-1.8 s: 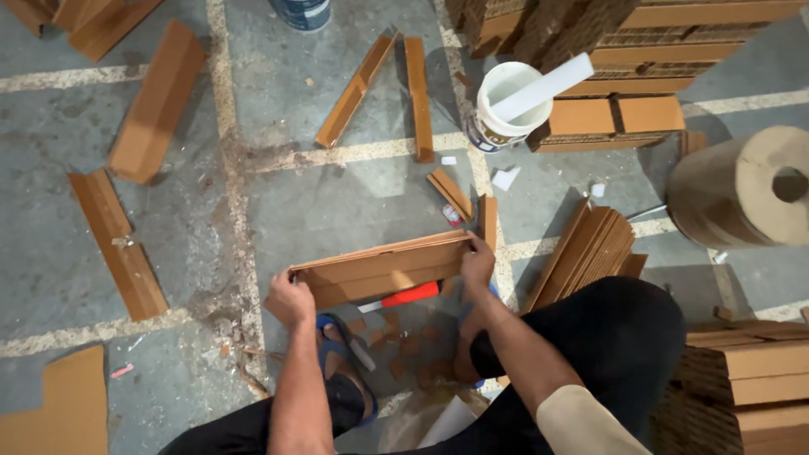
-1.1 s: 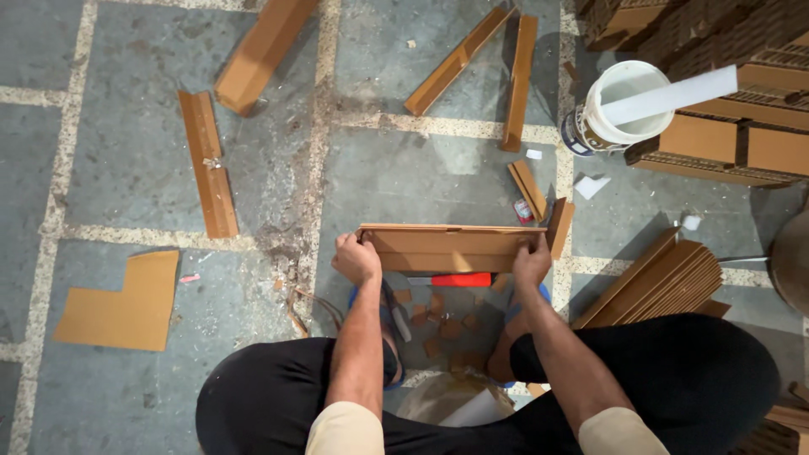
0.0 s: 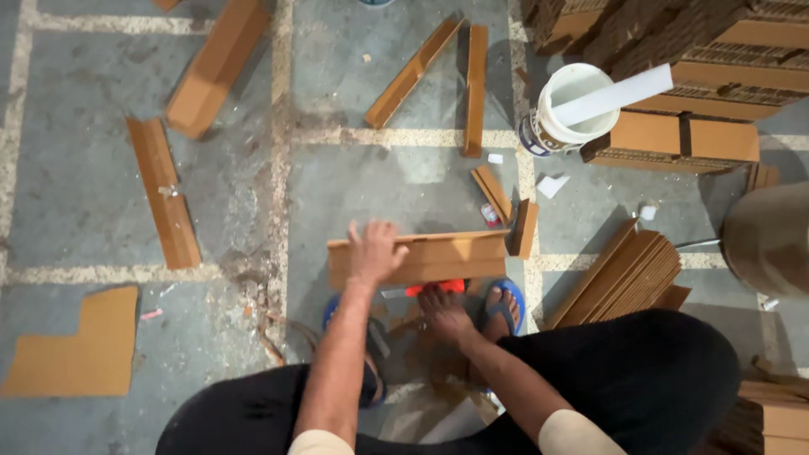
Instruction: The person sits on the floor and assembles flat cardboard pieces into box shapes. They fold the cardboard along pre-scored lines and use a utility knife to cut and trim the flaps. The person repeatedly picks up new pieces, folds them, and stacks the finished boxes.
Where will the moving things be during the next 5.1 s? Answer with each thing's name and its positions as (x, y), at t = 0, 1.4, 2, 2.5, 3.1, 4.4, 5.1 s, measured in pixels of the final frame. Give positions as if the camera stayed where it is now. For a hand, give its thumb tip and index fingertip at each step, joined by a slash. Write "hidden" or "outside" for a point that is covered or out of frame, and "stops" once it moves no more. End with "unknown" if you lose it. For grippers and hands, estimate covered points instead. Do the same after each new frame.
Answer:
red utility knife: (432, 288) (430, 269) (425, 258) (430, 264) (439, 260) (439, 321) (439, 321)
notched cardboard angle template: (420, 260) (413, 257) (414, 254) (411, 249) (412, 249) (421, 271) (417, 286)
brown cardboard angle strip: (420, 238) (420, 237) (417, 235) (416, 233) (420, 231) (430, 248) (433, 196)
left hand: (396, 247)/(388, 230) (403, 240)/(402, 241) (407, 238)/(406, 235) (402, 238)/(403, 234) (407, 230)/(408, 231) (419, 269)/(422, 242) (430, 271)/(426, 251)
right hand: (420, 324)/(419, 294) (429, 286)/(439, 271) (423, 266)/(435, 264) (430, 281)/(442, 277) (433, 273)/(448, 271) (434, 291)/(434, 282) (458, 210)/(453, 196)

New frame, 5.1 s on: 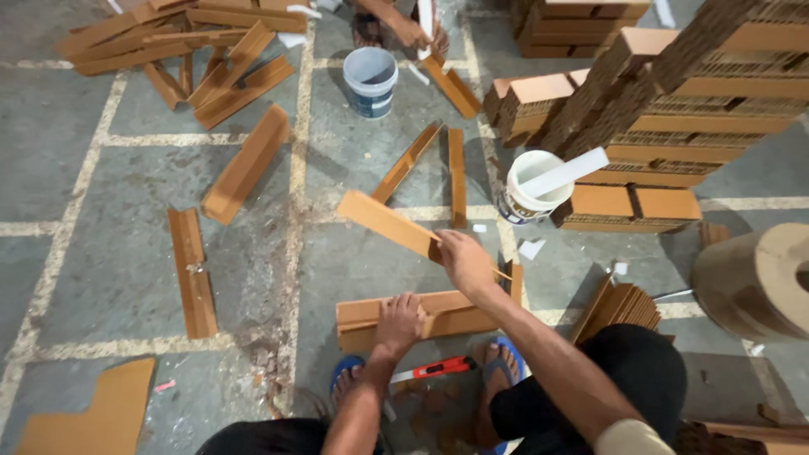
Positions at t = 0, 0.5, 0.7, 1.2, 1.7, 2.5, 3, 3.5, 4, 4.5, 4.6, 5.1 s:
notched cardboard angle template: (417, 326) (407, 333) (407, 333) (407, 333) (407, 333) (407, 333) (427, 321) (424, 321) (424, 328) (425, 340) (415, 331) (414, 319)
brown cardboard angle strip: (423, 240) (535, 251) (506, 262) (517, 254) (462, 272) hidden hidden hidden hidden hidden hidden hidden
brown cardboard angle strip: (643, 343) (643, 343) (643, 343) (643, 343) (643, 343) (643, 343) (636, 382) (632, 382) (629, 247) (411, 309) (410, 310) (415, 305)
left hand: (428, 312)/(423, 294) (490, 282)/(488, 274) (493, 271)/(505, 274) (500, 263)/(506, 264) (460, 286)/(465, 281) (365, 230)/(351, 214) (389, 313)/(384, 309) (388, 329)/(389, 313) (401, 321)/(406, 317) (410, 330)/(410, 331) (402, 325)/(402, 326) (346, 324)/(332, 295)
right hand: (444, 250)/(440, 239) (515, 275)/(509, 273) (523, 273)/(517, 273) (520, 268)/(511, 270) (516, 313)/(524, 314) (571, 312)/(576, 275) (622, 408)/(635, 406) (627, 410)/(633, 413) (693, 272)/(686, 262) (436, 303)/(431, 285) (444, 296)/(443, 280) (484, 300)/(486, 280)

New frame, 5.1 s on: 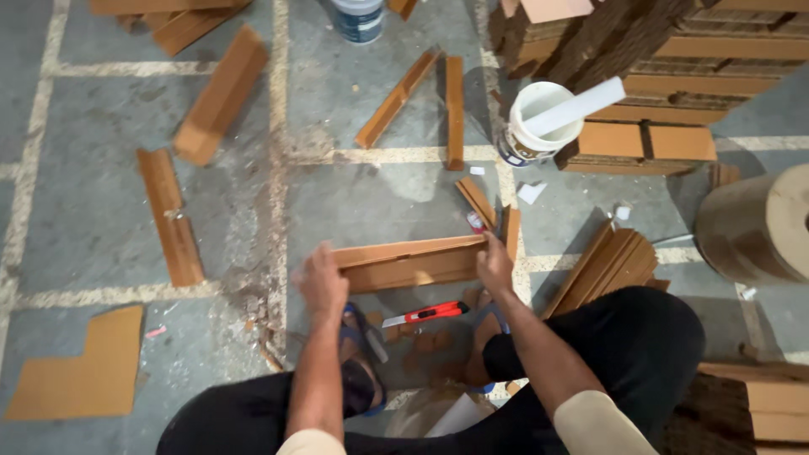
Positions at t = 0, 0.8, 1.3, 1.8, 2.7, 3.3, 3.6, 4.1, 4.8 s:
red utility knife: (432, 312) (432, 312) (432, 312) (421, 314) (425, 263) (421, 252) (416, 238) (436, 257) (432, 251)
notched cardboard angle template: (411, 272) (410, 266) (409, 249) (406, 253) (400, 253) (396, 245) (395, 240) (400, 253) (392, 247)
brown cardboard angle strip: (411, 255) (410, 251) (409, 235) (409, 239) (408, 233) (405, 228) (404, 222) (412, 232) (405, 232)
left hand: (340, 275)/(324, 246) (330, 266)/(326, 262) (325, 246)/(310, 230) (394, 243)/(394, 241) (398, 239)/(397, 239) (400, 236)/(400, 236) (399, 235)/(399, 235) (403, 235)/(404, 234) (408, 238)/(410, 239)
right hand: (483, 250)/(485, 230) (483, 243)/(491, 239) (454, 276)/(455, 267) (426, 315)/(422, 307) (423, 277)/(431, 263) (418, 261)/(428, 255) (414, 252)/(423, 247) (430, 272)/(443, 269) (426, 263)/(437, 258)

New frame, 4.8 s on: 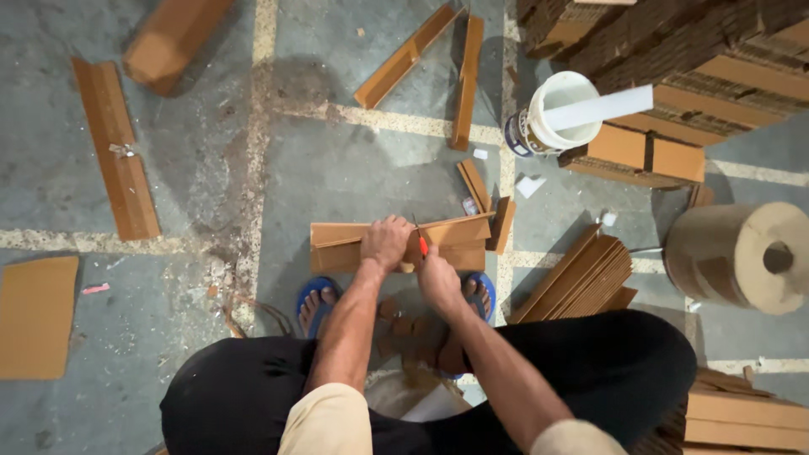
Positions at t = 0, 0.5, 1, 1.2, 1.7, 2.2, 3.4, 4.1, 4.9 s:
red utility knife: (422, 245) (424, 247) (398, 309) (417, 303) stops
notched cardboard angle template: (399, 249) (401, 250) (406, 255) (413, 255) (407, 267) (425, 309) (425, 309) (425, 309) (431, 283)
brown cardboard angle strip: (407, 227) (410, 230) (414, 233) (418, 238) (418, 201) (572, 203) (504, 226) outside hidden
left hand: (405, 232)/(407, 233) (402, 235)/(404, 235) (403, 246)/(405, 229) (396, 264)/(406, 233) (393, 256)/(396, 246) (518, 246)/(512, 226) (489, 241)/(492, 229) outside (358, 272)/(361, 246)
right hand: (419, 260)/(431, 256) (424, 265)/(434, 265) (406, 322)/(411, 316) (417, 279)/(420, 267) (432, 209)/(432, 205) (540, 232)/(529, 228) (515, 255)/(513, 262) (491, 338)/(488, 293) (568, 367)/(587, 367)

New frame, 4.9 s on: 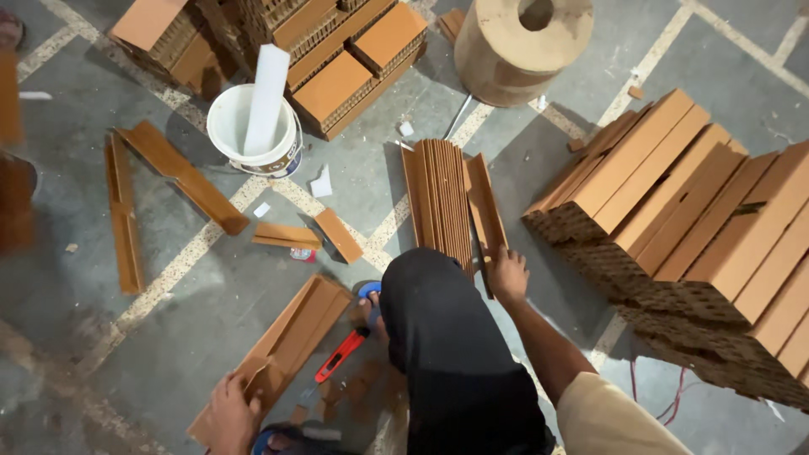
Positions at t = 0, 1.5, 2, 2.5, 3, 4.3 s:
red utility knife: (341, 355) (341, 355) (341, 355) (341, 355) (341, 355) (298, 372)
notched cardboard angle template: (281, 363) (277, 407) (220, 414) (237, 380) (238, 376) (230, 384)
brown cardboard angle strip: (485, 212) (231, 349) (245, 347) (257, 334) stops
left hand: (258, 388)/(238, 370) (272, 379)/(275, 377) (224, 381)/(223, 374) (211, 411)/(190, 419) (201, 410)/(195, 414) (237, 354)/(239, 352)
right hand: (488, 257)/(503, 239) (241, 306)/(227, 310) (280, 287)/(270, 279) (312, 269)/(305, 260) (310, 265)/(313, 257) (316, 360)/(307, 354)

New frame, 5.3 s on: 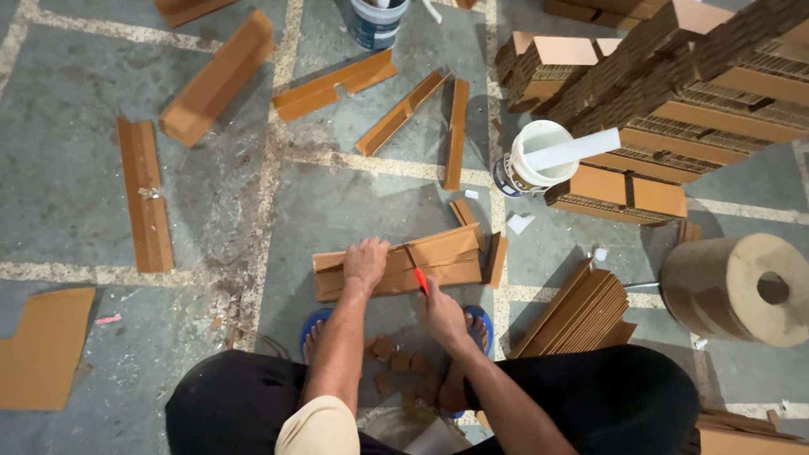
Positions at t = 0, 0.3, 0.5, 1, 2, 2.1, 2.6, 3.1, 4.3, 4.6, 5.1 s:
red utility knife: (421, 279) (412, 275) (410, 274) (399, 255) (418, 272) (417, 274) (404, 253) (407, 334) (429, 369) stops
notched cardboard angle template: (398, 270) (399, 266) (397, 264) (399, 260) (394, 266) (393, 267) (391, 264) (400, 276) (397, 315) stops
brown cardboard angle strip: (402, 250) (402, 246) (400, 246) (401, 243) (402, 246) (401, 248) (398, 246) (404, 254) (489, 208) (536, 238) (523, 263)
left hand: (383, 252)/(383, 253) (384, 250)/(384, 251) (385, 249)/(384, 251) (386, 251)/(387, 251) (391, 247)/(392, 248) (392, 248)/(393, 249) (394, 249)/(394, 251) (390, 259)/(395, 245) (479, 274)/(471, 248) (495, 271)/(489, 259) (498, 277)/(494, 267)
right hand: (421, 298)/(428, 281) (410, 291)/(418, 277) (408, 290)/(418, 278) (403, 269)/(410, 267) (417, 287)/(429, 283) (417, 288)/(429, 283) (407, 266)/(417, 261) (409, 341)/(411, 334) (505, 244)/(494, 235) (513, 266)/(507, 262) (503, 272)/(496, 268)

